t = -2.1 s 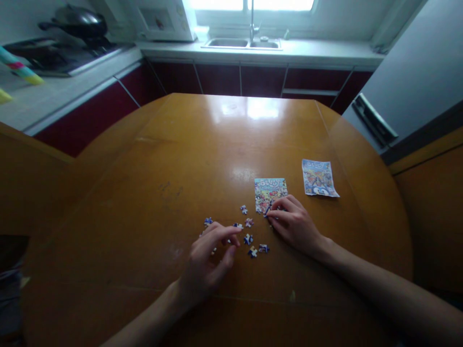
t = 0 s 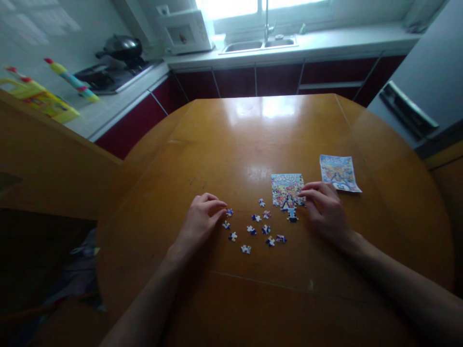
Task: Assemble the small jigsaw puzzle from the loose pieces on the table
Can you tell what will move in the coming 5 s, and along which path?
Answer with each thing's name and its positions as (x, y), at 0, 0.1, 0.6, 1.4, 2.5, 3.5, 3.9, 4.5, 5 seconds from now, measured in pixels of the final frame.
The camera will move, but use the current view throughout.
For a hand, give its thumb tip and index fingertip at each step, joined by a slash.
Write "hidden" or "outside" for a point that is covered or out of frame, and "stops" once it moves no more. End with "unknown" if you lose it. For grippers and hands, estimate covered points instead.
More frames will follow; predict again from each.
purple-blue jigsaw piece: (229, 212) (229, 212) (242, 216) stops
dark blue and white jigsaw piece: (266, 229) (266, 229) (266, 229) (267, 227) (298, 204) stops
left hand: (226, 209)/(227, 209) (227, 210)/(228, 210) (240, 213)/(240, 216) (243, 212)/(245, 216) (242, 213)/(244, 215) (243, 213)/(243, 215) (242, 212)/(243, 214) (239, 210)/(240, 212) (235, 207)/(236, 207)
right hand: (306, 198)/(297, 199) (307, 198)/(298, 199) (302, 203)/(293, 202) (269, 225)/(263, 226) (303, 207)/(299, 209) (302, 208)/(298, 212) (309, 201)/(304, 202) (325, 193)/(312, 198) (338, 190)/(325, 192)

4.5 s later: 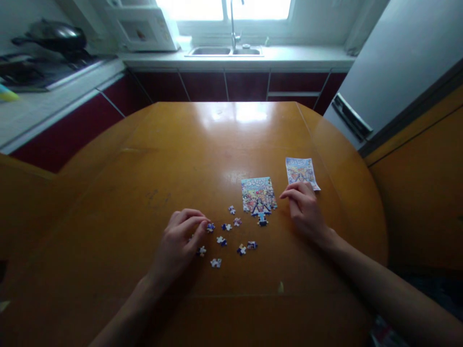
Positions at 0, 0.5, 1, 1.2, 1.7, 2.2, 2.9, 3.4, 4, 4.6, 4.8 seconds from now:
left hand: (206, 223)/(209, 225) (203, 220)/(204, 220) (201, 219)/(203, 219) (198, 218)/(202, 214) (198, 218)/(201, 213) (196, 218)/(199, 213) (197, 222)/(200, 222) (198, 222)/(202, 223) (195, 224)/(199, 223) (199, 224)/(203, 224) (200, 225)/(204, 223)
right hand: (290, 196)/(279, 202) (300, 192)/(290, 195) (299, 195)/(290, 196) (298, 195)/(290, 196) (279, 209)/(275, 211) (287, 201)/(282, 200) (283, 203)/(280, 202) (252, 212)/(246, 213) (234, 245)/(235, 250) (219, 266)/(222, 270) (225, 260)/(227, 264)

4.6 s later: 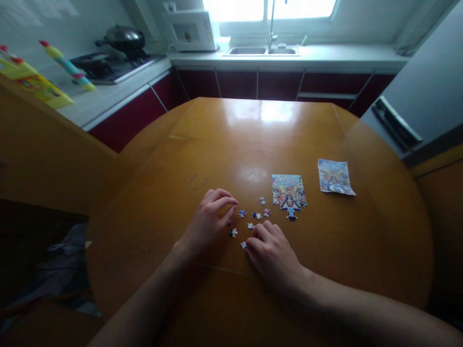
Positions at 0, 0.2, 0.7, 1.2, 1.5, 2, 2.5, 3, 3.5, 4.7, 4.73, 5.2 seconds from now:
pale lavender jigsaw piece: (245, 245) (249, 243) (304, 206) stops
left hand: (235, 206)/(238, 206) (236, 206)/(239, 205) (238, 207)/(240, 205) (237, 207)/(240, 205) (237, 206)/(240, 205) (237, 206)/(239, 204) (236, 205)/(239, 203) (235, 204)/(238, 203) (233, 204)/(237, 203) (226, 220)/(226, 221) (226, 219)/(225, 221) (234, 220)/(230, 220)
right hand: (248, 246)/(251, 251) (255, 241)/(256, 246) (310, 207)/(306, 208) (308, 207)/(305, 210) (308, 207)/(304, 211) (313, 208)/(304, 207) (315, 207)/(305, 209) (314, 207)/(305, 209) (315, 208)/(307, 208) (293, 216)/(285, 216) (294, 216)/(285, 216) (286, 221)/(279, 222)

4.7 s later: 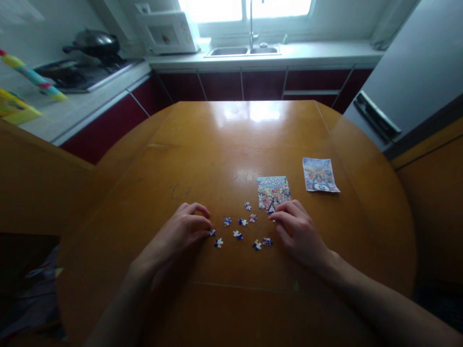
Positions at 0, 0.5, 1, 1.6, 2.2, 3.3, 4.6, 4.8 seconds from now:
blue and white jigsaw piece: (212, 232) (219, 226) (226, 222) (251, 241) (251, 242) (244, 260) stops
white and lilac jigsaw piece: (248, 206) (248, 206) (248, 206) (248, 206) (248, 206) (248, 206) (252, 209) (293, 200)
left hand: (211, 230)/(211, 232) (219, 230)/(216, 230) (227, 225)/(222, 224) (247, 244)/(244, 237) (247, 244)/(251, 240) (238, 258)/(245, 260) (217, 213)/(223, 209) (217, 213)/(222, 208)
right hand: (279, 221)/(271, 222) (272, 227)/(265, 229) (290, 207)/(281, 203) (296, 201)/(289, 199) (290, 207)/(283, 206) (300, 197)/(293, 198) (255, 205)/(254, 209) (292, 202)/(291, 199)

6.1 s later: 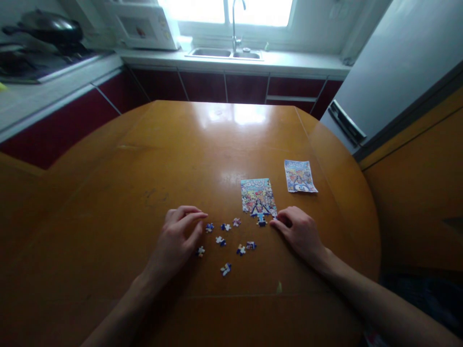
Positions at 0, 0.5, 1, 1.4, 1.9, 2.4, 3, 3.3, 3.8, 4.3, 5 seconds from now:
white and lilac jigsaw piece: (274, 219) (277, 217) (262, 254) (261, 257) (259, 259) stops
left hand: (203, 222)/(207, 219) (201, 222)/(206, 218) (199, 221)/(205, 218) (195, 233)/(196, 232) (201, 235)/(203, 234) (203, 226)/(204, 224) (197, 214)/(199, 213) (204, 220)/(204, 216) (205, 222)/(207, 219) (207, 226)/(208, 224) (206, 232)/(209, 225)
right hand: (273, 221)/(279, 224) (277, 221)/(281, 225) (264, 259)/(268, 263) (261, 263)/(267, 266) (262, 265)/(263, 266) (260, 264)/(256, 263) (308, 178)/(301, 175) (302, 184)/(295, 180) (299, 187)/(294, 184) (299, 187)/(294, 184) (296, 190)/(291, 187)

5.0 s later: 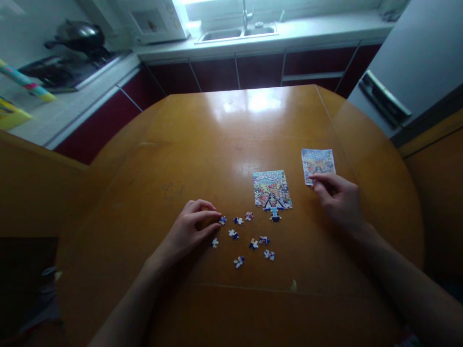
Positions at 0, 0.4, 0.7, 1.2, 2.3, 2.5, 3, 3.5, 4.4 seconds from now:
white and lilac jigsaw piece: (269, 254) (269, 254) (269, 255) (273, 241) (289, 209) (289, 210) (289, 211) (288, 211) (280, 226)
left hand: (219, 224)/(222, 217) (220, 225)/(223, 222) (230, 247)/(236, 243) (229, 236)/(235, 233) (228, 235)/(235, 232) (228, 235)/(235, 232) (228, 235)/(235, 231) (226, 231)/(233, 229) (221, 227)/(228, 226)
right hand: (315, 183)/(308, 180) (276, 248)/(271, 249) (274, 257)/(268, 256) (280, 243)/(280, 241) (292, 214)/(293, 216) (292, 214)/(294, 217) (295, 214)/(293, 216) (293, 216)/(293, 215) (286, 227)/(288, 232)

